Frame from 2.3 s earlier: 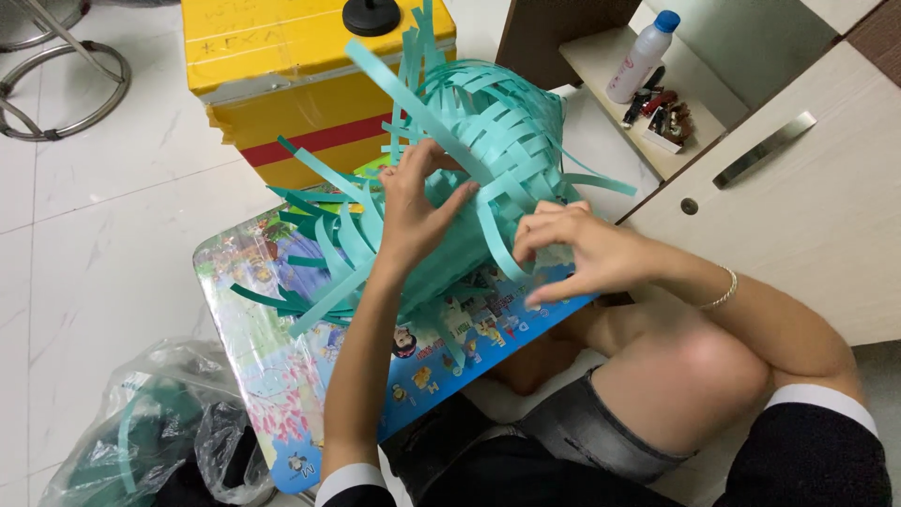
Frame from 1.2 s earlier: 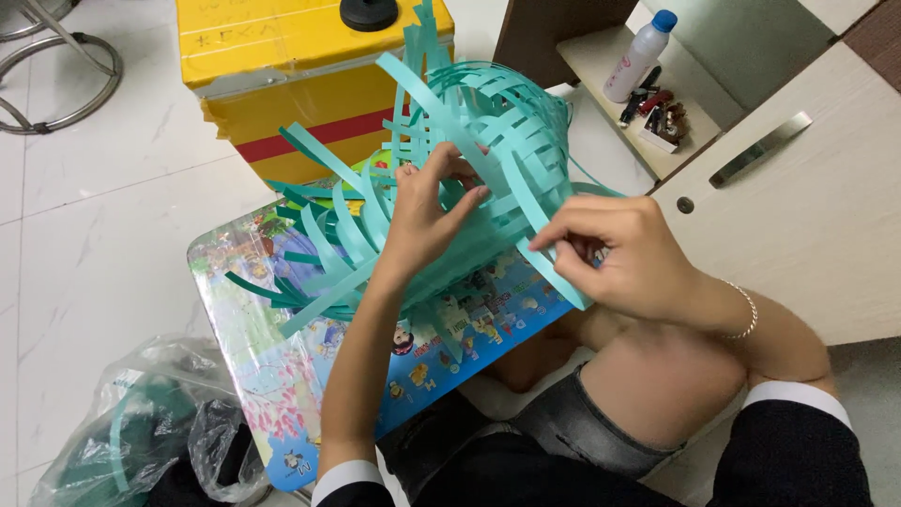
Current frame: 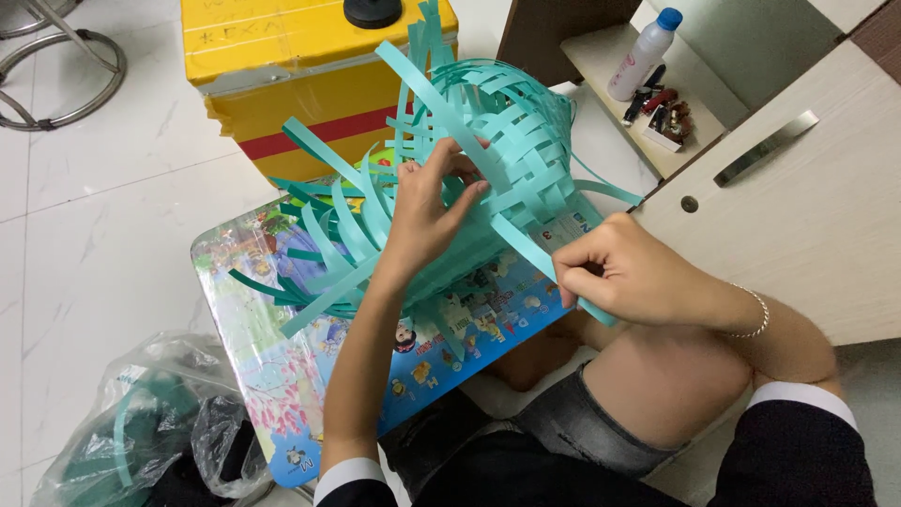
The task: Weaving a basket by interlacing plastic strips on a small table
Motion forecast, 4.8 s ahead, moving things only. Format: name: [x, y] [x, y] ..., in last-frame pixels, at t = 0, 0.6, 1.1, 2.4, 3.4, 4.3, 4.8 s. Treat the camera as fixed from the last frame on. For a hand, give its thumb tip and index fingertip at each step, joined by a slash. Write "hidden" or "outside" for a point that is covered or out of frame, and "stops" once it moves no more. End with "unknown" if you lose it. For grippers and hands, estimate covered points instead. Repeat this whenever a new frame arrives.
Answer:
left hand: [485, 185]/[478, 148] [482, 184]/[488, 180] [487, 189]/[508, 165] [473, 190]/[489, 152] [484, 199]/[496, 183] [462, 175]/[458, 157] [428, 153]/[417, 105]
right hand: [570, 278]/[567, 307] [572, 273]/[577, 305] [553, 279]/[542, 304] [569, 313]/[540, 319] [526, 247]/[520, 242] [516, 306]/[518, 264] [544, 170]/[501, 150]

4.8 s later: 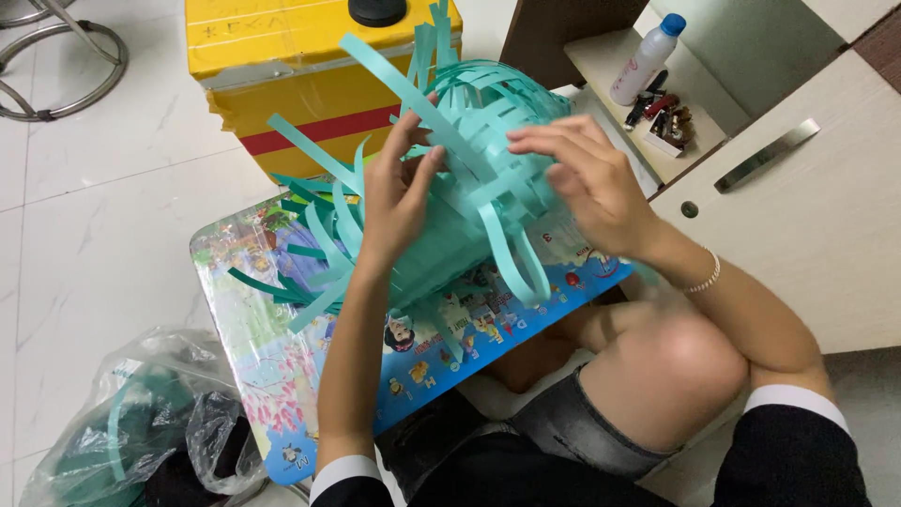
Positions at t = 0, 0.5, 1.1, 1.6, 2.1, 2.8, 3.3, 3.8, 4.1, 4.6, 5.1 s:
teal woven plastic basket: [453, 190] [458, 191] [457, 192] [461, 188] [463, 184] [442, 194] [434, 194] [446, 184] [439, 186] [445, 187] [450, 186]
left hand: [436, 149]/[426, 101] [406, 136]/[364, 94] [264, 143]/[205, 149] [466, 236]/[450, 215] [479, 240]/[476, 211] [450, 217]/[458, 197] [430, 206]/[437, 188] [412, 176]/[403, 165] [404, 176]/[403, 159] [471, 221]/[474, 166] [476, 248]/[486, 147]
right hand: [552, 169]/[509, 148] [501, 198]/[500, 186] [508, 195]/[505, 187] [515, 189]/[510, 178] [516, 175]/[518, 164] [531, 192]/[522, 175] [538, 187]/[522, 173] [557, 178]/[531, 161] [548, 174]/[523, 163] [543, 176]/[517, 166] [539, 174]/[516, 165]

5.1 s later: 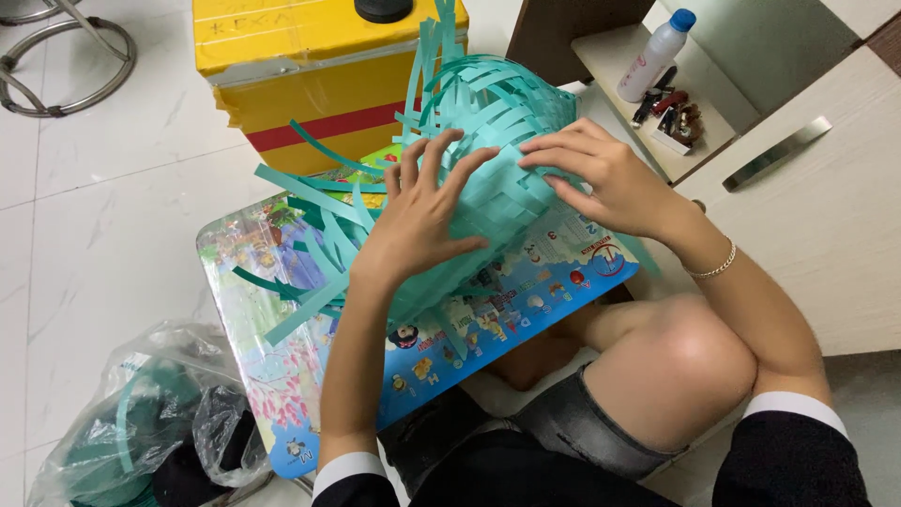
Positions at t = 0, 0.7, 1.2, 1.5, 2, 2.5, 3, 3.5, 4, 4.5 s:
left hand: [482, 248]/[493, 147] [474, 264]/[487, 145] [468, 253]/[474, 136] [466, 232]/[439, 146] [473, 228]/[443, 193] [430, 214]/[428, 194] [424, 195]/[428, 177] [447, 183]/[430, 172] [480, 211]/[453, 181] [482, 189]/[461, 181]
right hand: [547, 174]/[523, 165] [548, 176]/[528, 165] [543, 200]/[527, 167] [546, 195]/[534, 154] [549, 198]/[533, 154] [545, 193]/[532, 156] [546, 193]/[536, 158] [543, 200]/[533, 169] [570, 189]/[553, 151] [680, 87]/[626, 118]

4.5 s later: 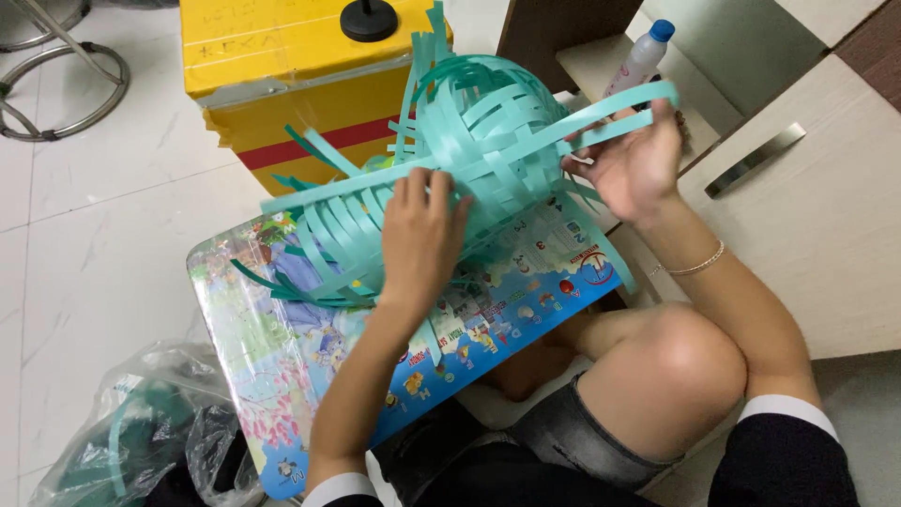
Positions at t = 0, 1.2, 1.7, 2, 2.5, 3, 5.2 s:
left hand: [467, 199]/[447, 192] [530, 243]/[472, 157] [461, 196]/[459, 187] [468, 205]/[468, 191] [462, 209]/[467, 206] [458, 218]/[466, 217] [486, 237]/[470, 234]
right hand: [655, 95]/[605, 127] [503, 212]/[493, 132] unknown

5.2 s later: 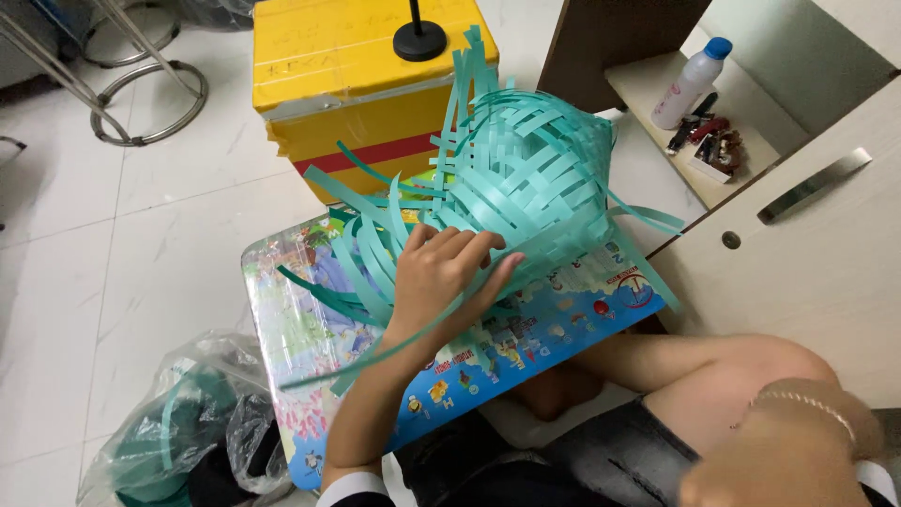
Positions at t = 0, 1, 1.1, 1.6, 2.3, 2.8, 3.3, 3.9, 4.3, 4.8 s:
teal woven plastic basket: [481, 211] [509, 208] [500, 205] [492, 201] [484, 200] [481, 184] [498, 163] [513, 133] [525, 132] [497, 226]
left hand: [517, 256]/[501, 252] [547, 267]/[518, 240] [560, 309]/[527, 283] [522, 269]/[502, 211] [509, 258]/[497, 232] [447, 245]/[434, 251] [443, 273]/[392, 233] [455, 215]/[422, 197] [451, 216]/[428, 192] [382, 216]/[359, 192]

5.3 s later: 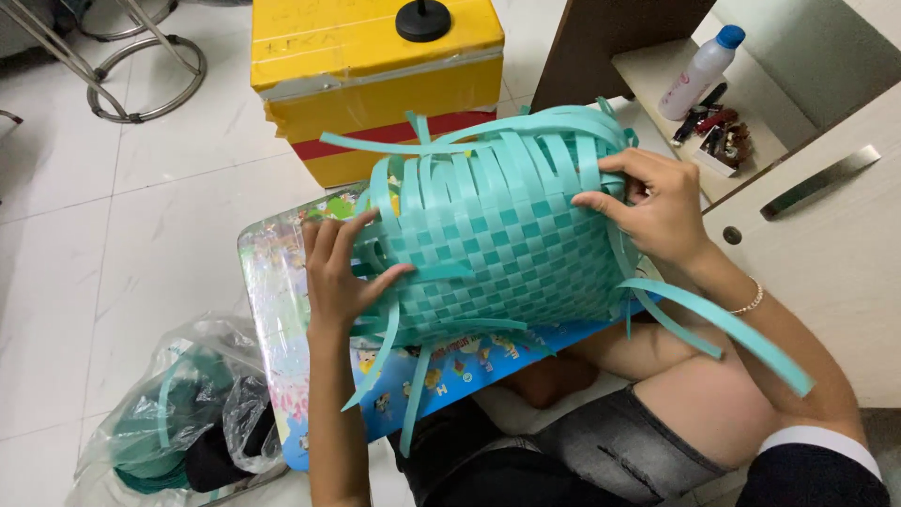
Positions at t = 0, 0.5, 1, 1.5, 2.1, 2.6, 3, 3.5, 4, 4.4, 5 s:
teal woven plastic basket: [490, 237] [482, 243] [483, 241] [477, 243] [480, 258] [492, 259] [489, 255] [480, 253] [480, 259] [496, 262] [492, 261]
left hand: [413, 258]/[371, 211] [374, 256]/[359, 260] [346, 247]/[341, 258] [342, 257]/[326, 271] [346, 296]/[320, 311] [368, 317]/[351, 308] [482, 311]/[406, 243] [473, 312]/[405, 266] [463, 338]/[410, 315] [444, 346]/[395, 318] [441, 347]/[391, 325]
right hand: [577, 188]/[598, 167] [563, 197]/[580, 178] [579, 192]/[591, 174] [577, 196]/[598, 176] [576, 210]/[592, 187] [577, 200]/[595, 180] [581, 203]/[600, 185] [584, 206]/[601, 194] [595, 197]/[563, 151] [572, 218]/[558, 204] [670, 288]/[691, 264]

